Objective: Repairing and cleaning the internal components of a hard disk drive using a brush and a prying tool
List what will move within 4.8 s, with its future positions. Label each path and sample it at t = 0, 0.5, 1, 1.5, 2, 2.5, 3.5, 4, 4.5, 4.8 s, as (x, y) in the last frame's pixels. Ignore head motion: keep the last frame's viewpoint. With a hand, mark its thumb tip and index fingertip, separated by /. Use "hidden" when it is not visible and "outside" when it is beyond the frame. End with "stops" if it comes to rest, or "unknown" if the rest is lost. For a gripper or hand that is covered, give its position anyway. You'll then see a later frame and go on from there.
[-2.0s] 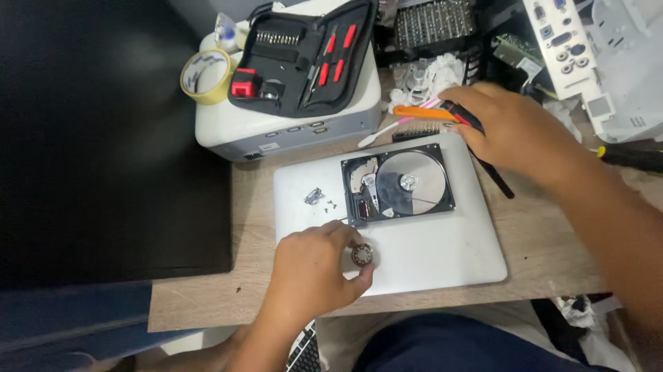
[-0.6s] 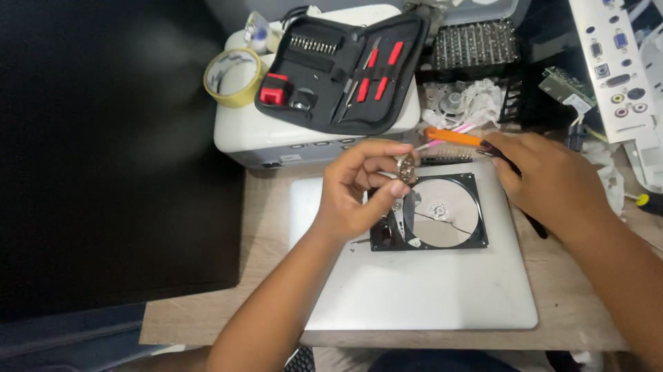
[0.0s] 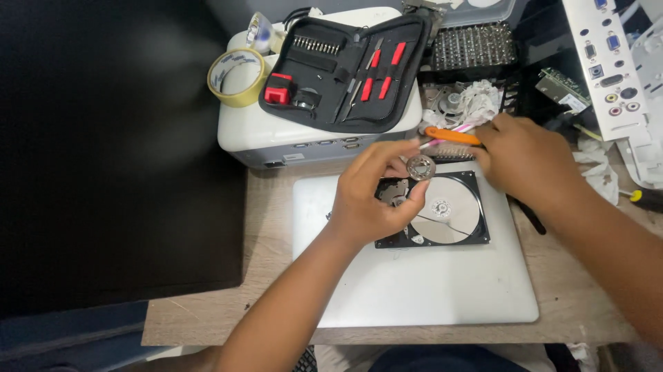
small metal clamp ring with holes: (421, 167) (418, 173) (426, 170) (431, 174) (408, 153) stops
orange-handled brush: (477, 141) (471, 120) (560, 160) (549, 190) (499, 175) (503, 164) (515, 164) (485, 201) (469, 219) (464, 219)
left hand: (423, 181)/(416, 146) (418, 187)/(422, 161) (424, 183)/(431, 153) (432, 187)/(438, 158) (408, 169)/(403, 138) stops
right hand: (480, 151)/(479, 134) (475, 128)/(476, 119) (497, 170)/(547, 144) (480, 182)/(505, 164) (455, 189)/(456, 176) (462, 182)/(466, 172) (479, 196)/(473, 189) (478, 189)/(467, 193) (444, 216)/(447, 208) (446, 211)/(448, 205)

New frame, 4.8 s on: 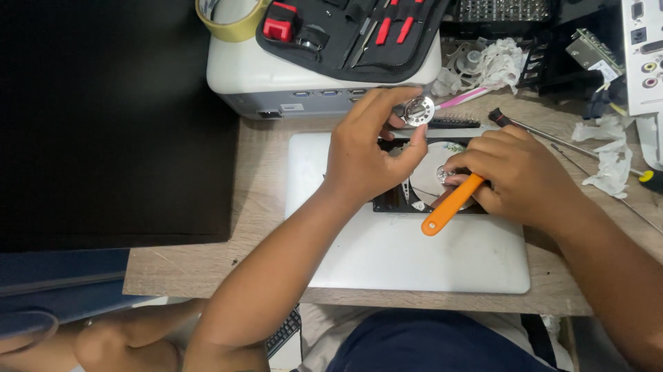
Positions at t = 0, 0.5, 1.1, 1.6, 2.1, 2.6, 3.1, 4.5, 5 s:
small metal clamp ring with holes: (418, 111) (420, 112) (428, 128) (429, 128) (428, 128) (427, 126) (427, 120) stops
orange-handled brush: (467, 188) (470, 187) (467, 186) (463, 185) (463, 186) (502, 164) (508, 201) stops
left hand: (417, 129)/(420, 95) (418, 129)/(422, 97) (427, 144)/(431, 112) (429, 146)/(433, 114) (427, 144)/(431, 113) stops
right hand: (449, 178)/(452, 172) (452, 177)/(453, 173) (464, 176)/(453, 172) (475, 176)/(454, 175) (465, 177)/(452, 174) (486, 150)/(487, 147) (468, 186)/(456, 173) (503, 165)/(467, 160) (498, 164)/(469, 161)

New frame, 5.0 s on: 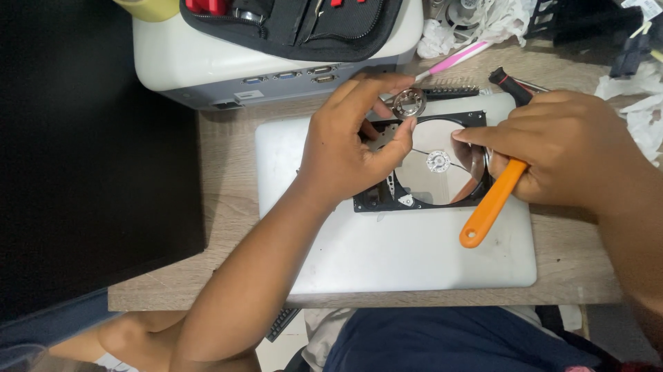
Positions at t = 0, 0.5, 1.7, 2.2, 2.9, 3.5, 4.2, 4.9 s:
small metal clamp ring with holes: (409, 102) (410, 102) (410, 103) (409, 103) (408, 104) (411, 106) (417, 134) (421, 126)
orange-handled brush: (508, 180) (509, 178) (505, 178) (502, 180) (506, 182) (501, 182) (574, 137) (519, 187)
left hand: (408, 126)/(411, 87) (409, 126)/(411, 86) (409, 128)/(412, 87) (408, 128)/(411, 87) (407, 128)/(412, 87) (409, 130)/(414, 88) (416, 149)/(431, 122) (425, 149)/(429, 103)
right hand: (498, 142)/(463, 140) (503, 136)/(468, 138) (500, 137)/(470, 142) (500, 137)/(475, 142) (511, 130)/(478, 143) (498, 139)/(473, 156) (535, 150)/(499, 116) (450, 156)/(445, 139)

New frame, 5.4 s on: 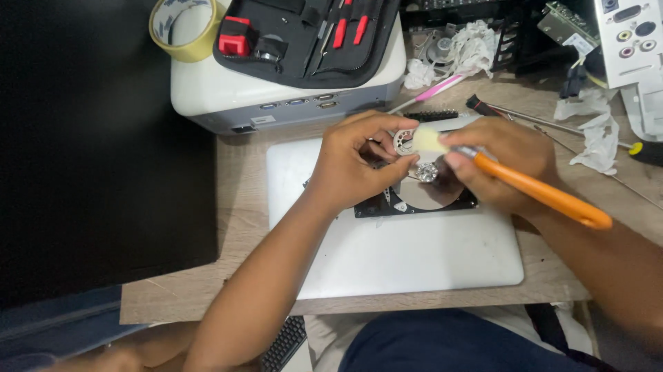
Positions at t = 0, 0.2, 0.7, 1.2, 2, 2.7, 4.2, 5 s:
small metal clamp ring with holes: (407, 142) (410, 142) (419, 140) (440, 153) (440, 153) (423, 137) (423, 140) (430, 147)
orange-handled brush: (510, 178) (526, 181) (514, 191) (499, 179) (502, 185) (542, 180) (527, 190) (551, 173)
left hand: (415, 159)/(416, 127) (418, 159)/(417, 127) (420, 148)/(415, 162) (431, 164)/(426, 161) (428, 159)/(428, 140) (410, 139)/(402, 160) (409, 141)/(404, 152) (418, 147)/(414, 155)
right hand: (449, 154)/(448, 142) (463, 159)/(460, 148) (471, 155)/(454, 144) (451, 155)/(458, 160) (449, 159)/(457, 152) (487, 172)/(477, 144) (443, 171)/(455, 148) (451, 148)/(468, 141)

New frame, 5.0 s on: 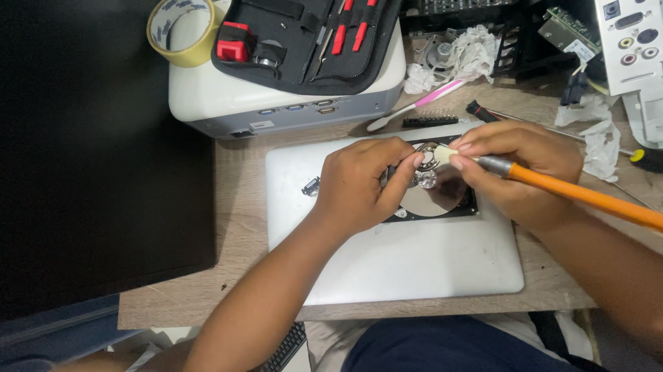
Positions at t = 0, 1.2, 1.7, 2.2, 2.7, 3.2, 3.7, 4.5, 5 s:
small metal clamp ring with holes: (428, 157) (433, 150) (424, 164) (426, 166) (427, 167) (423, 169) (425, 171) (436, 172) (438, 161)
orange-handled brush: (549, 184) (557, 167) (553, 175) (558, 195) (541, 204) (545, 197) (548, 200) (535, 197) (549, 190)
left hand: (415, 157)/(412, 164) (424, 166)/(418, 170) (408, 168)/(400, 179) (409, 169)/(400, 176) (410, 171)/(398, 180) (406, 169)/(394, 180) (407, 171)/(401, 179) (430, 174)/(421, 177) (426, 167)/(426, 162)
right hand: (449, 157)/(466, 151) (460, 153)/(474, 150) (453, 160)/(468, 152) (449, 177)/(462, 164) (441, 171)/(451, 168) (444, 161)/(459, 159) (443, 176)/(455, 170) (445, 163)/(443, 165) (444, 161)/(451, 162)

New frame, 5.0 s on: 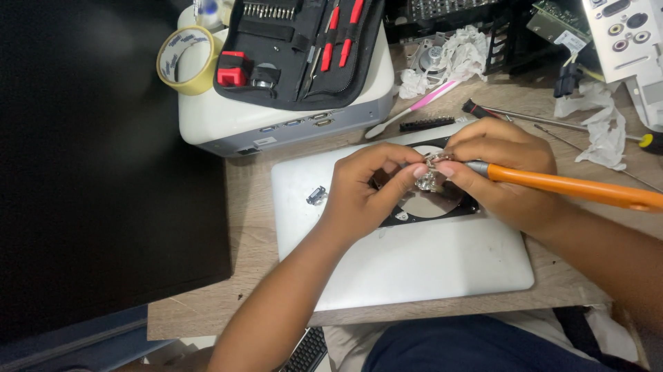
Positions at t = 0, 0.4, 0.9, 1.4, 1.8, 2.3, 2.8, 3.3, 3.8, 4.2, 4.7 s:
orange-handled brush: (549, 183) (546, 184) (517, 214) (544, 191) (541, 203) (541, 198) (536, 209) (525, 219) (558, 198) (547, 194) (491, 201)
left hand: (422, 169)/(422, 164) (419, 168)/(423, 158) (419, 178)/(420, 152) (422, 175)/(420, 155) (421, 175)/(416, 156) (418, 172)/(414, 156) (418, 169)/(415, 152) (419, 168)/(414, 153) (418, 166)/(414, 152) (417, 166)/(414, 151) (424, 169)/(422, 154)
right hand: (441, 161)/(448, 162) (444, 158)/(453, 154) (458, 165)/(449, 159) (447, 178)/(459, 169) (437, 177)/(456, 170) (441, 167)/(457, 160) (434, 181)/(452, 170) (428, 188)/(442, 177) (459, 158)/(476, 148) (451, 159)/(470, 151) (445, 160)/(449, 154)

